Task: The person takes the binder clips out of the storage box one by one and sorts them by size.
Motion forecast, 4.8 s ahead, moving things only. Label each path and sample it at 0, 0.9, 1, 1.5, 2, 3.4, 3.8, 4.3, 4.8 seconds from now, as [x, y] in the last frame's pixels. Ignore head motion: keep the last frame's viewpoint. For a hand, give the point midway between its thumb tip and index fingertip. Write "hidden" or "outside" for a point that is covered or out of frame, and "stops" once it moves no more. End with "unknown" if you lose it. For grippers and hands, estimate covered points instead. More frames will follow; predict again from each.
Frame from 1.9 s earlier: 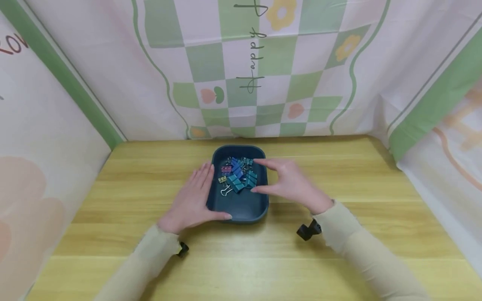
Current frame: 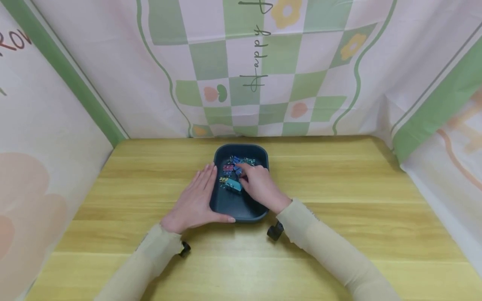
large teal binder clip: [233, 185] [232, 187] [232, 187] [234, 190] [232, 184] [287, 136] [289, 153] stops
right hand: [247, 171] [245, 189] [246, 191] [247, 195] [245, 187] [301, 140] [302, 155] [302, 160] [303, 148]

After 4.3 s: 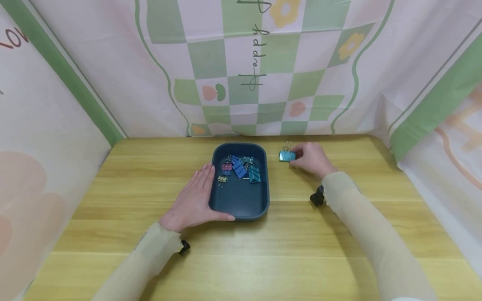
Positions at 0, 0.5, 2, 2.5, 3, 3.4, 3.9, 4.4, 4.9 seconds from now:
large teal binder clip: [255, 175] [255, 175] [255, 175] [253, 174] [245, 189] [240, 193] [240, 193] [237, 188] [241, 186]
right hand: [300, 159] [301, 147] [261, 175] [259, 175] [255, 187] [254, 193] [253, 195] [250, 190] [254, 188]

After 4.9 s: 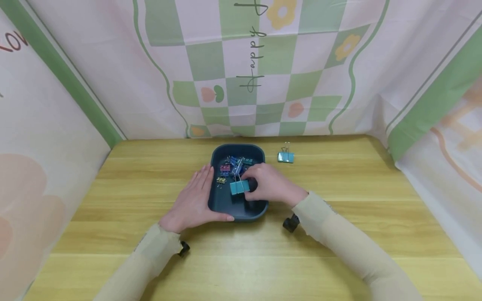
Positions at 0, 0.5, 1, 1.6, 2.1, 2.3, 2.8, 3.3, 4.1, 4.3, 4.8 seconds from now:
large teal binder clip: [240, 186] [247, 173] [265, 158] [291, 146] [305, 147] [307, 153] [307, 157] stops
right hand: [252, 188] [261, 175] [279, 160] [306, 149] [319, 149] [320, 155] [321, 159] [324, 153] [298, 153] [285, 156] [254, 167]

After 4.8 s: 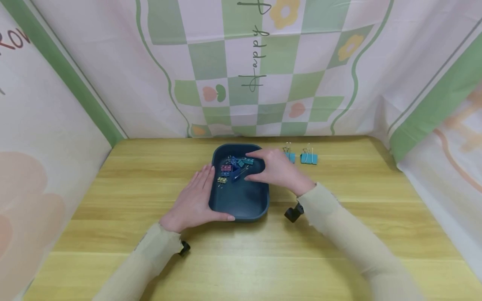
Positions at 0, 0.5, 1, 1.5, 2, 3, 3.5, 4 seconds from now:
large blue binder clip: [239, 172] [239, 172] [237, 169] [238, 169] [239, 167] [250, 161] [267, 153] [295, 142]
right hand: [256, 167] [245, 170] [241, 170] [242, 171] [244, 171] [258, 165] [278, 155] [306, 143]

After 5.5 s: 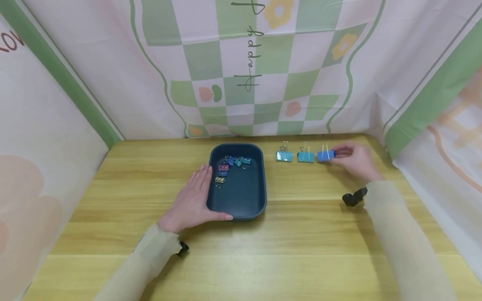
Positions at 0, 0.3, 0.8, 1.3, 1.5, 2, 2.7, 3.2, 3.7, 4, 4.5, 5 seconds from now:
medium teal binder clip: [246, 161] [246, 161] [246, 161] [246, 161] [246, 161] [246, 161] [246, 161] [246, 161] [242, 163] [236, 176] [231, 186] [230, 186]
right hand: [341, 155] [343, 156] [346, 145] [326, 132] [313, 133] [277, 147] [249, 157] [250, 159] [251, 159] [243, 168] [238, 177] [239, 184]

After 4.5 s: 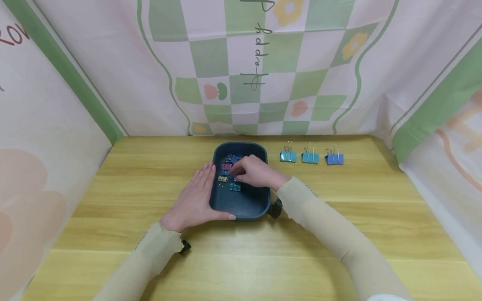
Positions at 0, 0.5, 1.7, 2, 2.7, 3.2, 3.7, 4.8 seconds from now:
medium teal binder clip: [235, 186] [234, 186] [237, 186] [236, 180] [256, 168] [279, 162] [293, 165] [289, 175]
right hand: [241, 176] [243, 183] [245, 188] [244, 183] [263, 170] [287, 161] [303, 166] [299, 163]

